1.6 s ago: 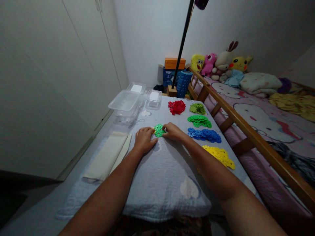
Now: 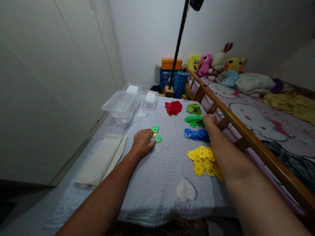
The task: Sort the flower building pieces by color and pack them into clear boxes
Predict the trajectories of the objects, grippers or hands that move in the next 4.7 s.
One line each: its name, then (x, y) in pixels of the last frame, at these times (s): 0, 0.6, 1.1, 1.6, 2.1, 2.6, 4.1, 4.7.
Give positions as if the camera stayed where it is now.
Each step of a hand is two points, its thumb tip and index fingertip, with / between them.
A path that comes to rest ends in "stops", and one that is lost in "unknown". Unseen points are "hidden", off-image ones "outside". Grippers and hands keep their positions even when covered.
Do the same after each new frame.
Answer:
green flower piece: (156, 128) (157, 128) (158, 128) (166, 130) (200, 116) (202, 119) hidden hidden
green flower piece: (155, 130) (155, 130) (155, 130) (155, 130) (155, 130) (155, 130) (195, 112) (193, 116)
right hand: (202, 117)/(201, 115) (158, 130)/(155, 127) (160, 131)/(158, 130) (168, 128)/(168, 128) (200, 117)/(201, 116) (203, 116)/(202, 116) (197, 112)/(197, 113) (197, 117)/(195, 115)

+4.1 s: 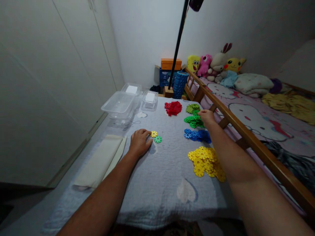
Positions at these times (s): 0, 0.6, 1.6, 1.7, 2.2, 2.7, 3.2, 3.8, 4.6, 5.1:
green flower piece: (158, 140) (158, 140) (158, 139) (158, 138) (173, 126) (194, 115) (193, 118) hidden hidden hidden
yellow flower piece: (154, 134) (154, 134) (154, 134) (154, 134) (154, 134) (154, 134) (154, 134) (154, 134) (151, 136) (171, 149)
left hand: (151, 139)/(152, 134) (151, 139)/(152, 134) (151, 139)/(151, 134) (151, 139)/(151, 134) (151, 139)/(151, 133) (151, 139)/(151, 134) (151, 139)/(151, 134) (151, 139)/(151, 134) (145, 135)/(146, 131) (146, 136)/(147, 132)
right hand: (197, 113)/(197, 114) (196, 118)/(194, 116) (158, 142)/(157, 137) (157, 143)/(157, 136) (174, 126)/(175, 126) (196, 115)/(195, 114) (198, 115)/(195, 114) (160, 132)/(157, 128) (152, 136)/(152, 136) (169, 140)/(166, 143)

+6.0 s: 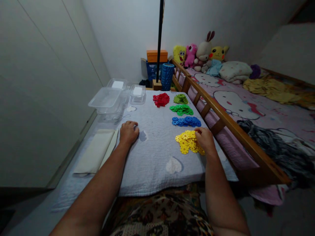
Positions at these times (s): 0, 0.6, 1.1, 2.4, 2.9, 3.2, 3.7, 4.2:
clear plastic box: (107, 104) (107, 104) (107, 104) (107, 101) (140, 120) (148, 124) (149, 128) (151, 127)
clear plastic lid: (105, 98) (105, 98) (105, 98) (104, 96) (140, 117) (148, 121) (149, 125) (151, 125)
left hand: (137, 128)/(138, 125) (137, 128)/(138, 125) (138, 128)/(138, 125) (112, 107)/(115, 106) (145, 131)/(148, 131) (156, 139)/(157, 138) (143, 125)/(140, 122) (145, 128)/(142, 121)
right hand: (197, 133)/(194, 131) (152, 135)/(150, 130) (149, 135)/(149, 131) (150, 135)/(149, 131) (160, 123)/(158, 122) (162, 121)/(161, 120) (159, 123)/(159, 120) (158, 124)/(160, 119)

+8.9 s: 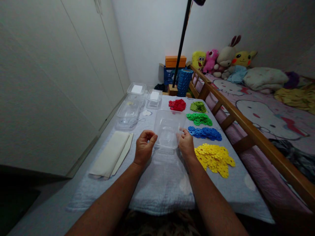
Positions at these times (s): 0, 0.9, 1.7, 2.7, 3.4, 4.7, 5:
clear plastic box: (168, 135) (171, 134) (169, 137) (169, 137) (169, 139) (168, 142) (167, 143)
clear plastic lid: (168, 128) (144, 125) (146, 131) (150, 133) stops
pile of yellow flower pieces: (214, 158) (214, 158) (214, 158) (214, 158) (214, 158) (205, 158) (204, 158)
left hand: (156, 135)/(154, 136) (138, 128)/(135, 127) (146, 137)/(145, 132) (155, 139)/(156, 137) (162, 142)/(158, 136) (159, 143)/(156, 137) (158, 143)/(156, 137)
right hand: (175, 133)/(177, 129) (181, 134)/(181, 129) (180, 137)/(179, 129) (202, 149)/(200, 143) (201, 148)/(199, 145) (198, 151)/(201, 142) (193, 151)/(195, 143)

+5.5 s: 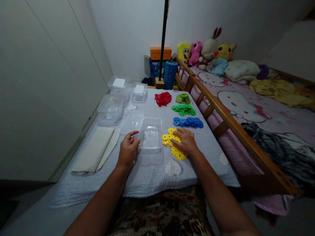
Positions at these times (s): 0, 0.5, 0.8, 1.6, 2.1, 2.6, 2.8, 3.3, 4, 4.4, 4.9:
yellow flower piece: hidden hidden (177, 138) (161, 137) (155, 144) (152, 145) stops
yellow flower piece: hidden hidden hidden hidden hidden hidden hidden (176, 136) (155, 140) (153, 144) (152, 144)
right hand: (172, 139)/(172, 134) (178, 141)/(178, 134) (176, 142)/(175, 137) (162, 134)/(160, 134) (156, 142)/(153, 143) (175, 138)/(173, 133) (175, 141)/(173, 135) (178, 136)/(174, 134) (159, 136)/(158, 138) (156, 143)/(154, 145) (174, 139)/(173, 134)

